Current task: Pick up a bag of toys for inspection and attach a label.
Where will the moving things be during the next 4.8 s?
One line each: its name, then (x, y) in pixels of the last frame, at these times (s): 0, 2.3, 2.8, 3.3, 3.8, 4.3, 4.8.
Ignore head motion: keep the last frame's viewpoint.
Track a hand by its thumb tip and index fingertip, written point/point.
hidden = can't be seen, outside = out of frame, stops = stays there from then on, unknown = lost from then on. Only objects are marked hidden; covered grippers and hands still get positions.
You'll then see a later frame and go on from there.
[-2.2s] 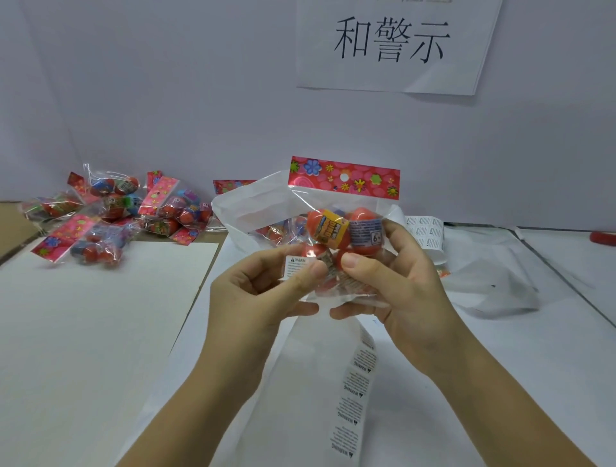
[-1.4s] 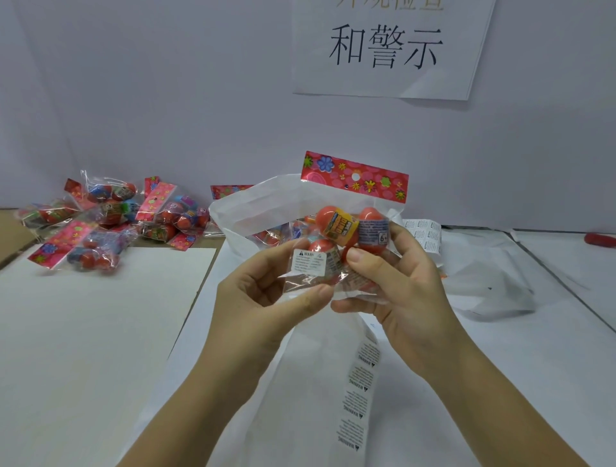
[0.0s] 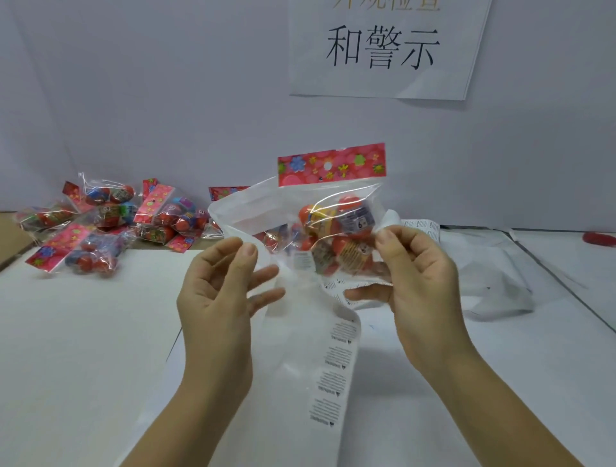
clear bag of red and blue toy eggs: (82, 251) (82, 251) (82, 251) (82, 251) (82, 251) (96, 212) (317, 218)

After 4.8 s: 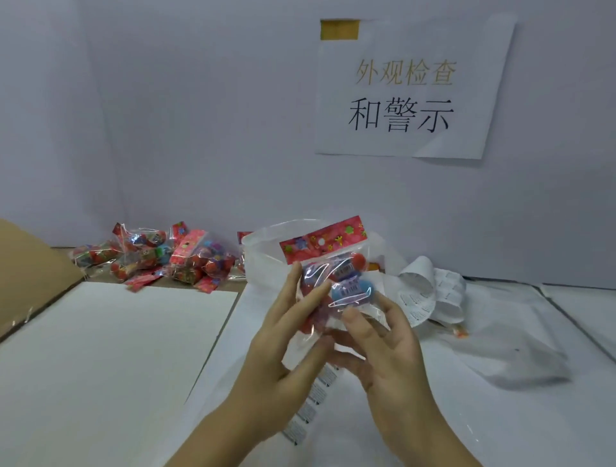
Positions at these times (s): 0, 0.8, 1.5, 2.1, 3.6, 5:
clear bag of red and blue toy eggs: (332, 277) (292, 304) (297, 305) (347, 297) (348, 306) (359, 317)
left hand: (341, 339)/(335, 276) (310, 328)/(300, 298) (314, 325)/(304, 294) (308, 326)/(316, 313) (290, 308)/(302, 300) (314, 331)/(317, 313)
right hand: (342, 307)/(348, 279) (349, 323)/(339, 327) (343, 346)/(349, 349) (378, 306)/(368, 295) (380, 304)/(375, 286) (397, 295)/(384, 286)

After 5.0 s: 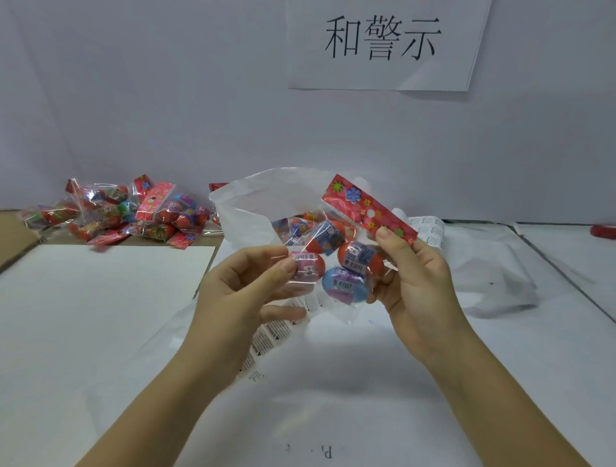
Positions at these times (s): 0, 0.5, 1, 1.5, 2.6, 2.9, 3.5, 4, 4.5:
clear bag of red and blue toy eggs: (342, 252) (348, 259) (348, 266) (344, 300) (312, 294) (303, 303) (326, 276) (371, 260) (353, 309)
left hand: (294, 270)/(297, 253) (308, 279)/(305, 271) (328, 303)/(310, 222) (338, 324)/(336, 315) (289, 267)/(298, 253) (277, 266)/(284, 272) (288, 248)/(296, 233) (351, 254)/(348, 234) (329, 349)/(337, 342)
right hand: (381, 231)/(367, 224) (353, 253)/(352, 232) (350, 258)/(340, 245) (328, 286)/(311, 285) (338, 260)/(325, 250) (333, 264)/(320, 262) (363, 237)/(360, 238) (401, 235)/(392, 244) (389, 367)/(373, 337)

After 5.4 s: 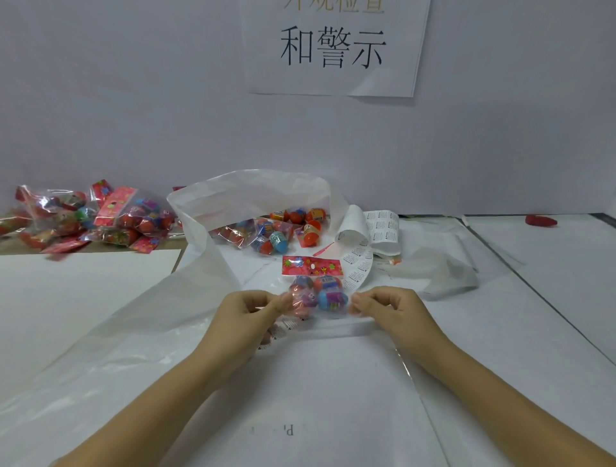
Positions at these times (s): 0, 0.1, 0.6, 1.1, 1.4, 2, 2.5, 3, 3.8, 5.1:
clear bag of red and blue toy eggs: (316, 289) (316, 289) (317, 290) (319, 289) (316, 287) (319, 268) (341, 281) (319, 279) (345, 270) (345, 270)
long backing strip of warning labels: (274, 323) (274, 323) (274, 323) (274, 323) (274, 323) (274, 323) (274, 323) (215, 331) (227, 327) (235, 321)
small white warning label: hidden hidden hidden hidden hidden hidden hidden hidden (261, 300) (248, 257)
left hand: (292, 291)/(295, 312) (289, 284)/(291, 314) (286, 279)/(279, 309) (291, 282)/(278, 316) (289, 281)/(278, 308) (320, 273)/(298, 283) (236, 309)/(232, 289) (227, 338)/(200, 313) (258, 300)/(264, 302) (243, 261)/(252, 265)
right hand: (348, 292)/(343, 303) (347, 291)/(343, 306) (345, 287)/(345, 313) (352, 295)/(352, 318) (348, 288)/(368, 305) (347, 261)/(353, 291) (367, 265)/(377, 290) (327, 288)/(324, 278) (251, 305)/(263, 308) (289, 290)/(286, 251)

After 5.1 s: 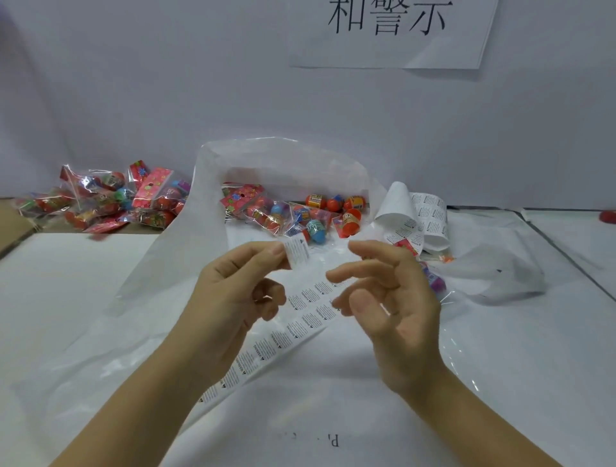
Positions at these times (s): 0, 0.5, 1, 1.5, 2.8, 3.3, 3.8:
clear bag of red and blue toy eggs: (428, 274) (428, 274) (428, 274) (324, 266) (271, 235) (275, 238) (280, 241)
small white warning label: (296, 250) (329, 242) (443, 195) (395, 214) (330, 264) (318, 269) (319, 271)
left hand: (292, 255)/(300, 259) (313, 280)/(327, 250) (309, 283)/(313, 260) (355, 308)/(347, 271) (314, 292)/(268, 221) unknown
right hand: (345, 292)/(344, 247) (334, 264)/(334, 259) (398, 260)/(437, 198) (316, 289)/(383, 205) (348, 269)/(342, 284) (335, 275)/(324, 284) (329, 273)/(326, 283)

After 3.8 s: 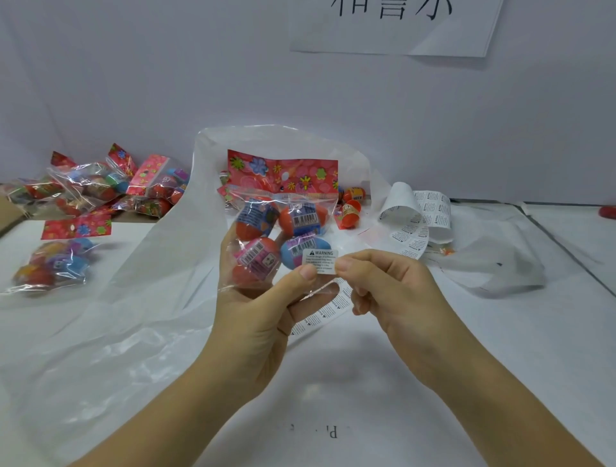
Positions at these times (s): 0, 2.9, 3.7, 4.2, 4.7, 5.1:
clear bag with two blue and two red toy eggs: (58, 257) (58, 257) (58, 172) (305, 242) (299, 237) (312, 237)

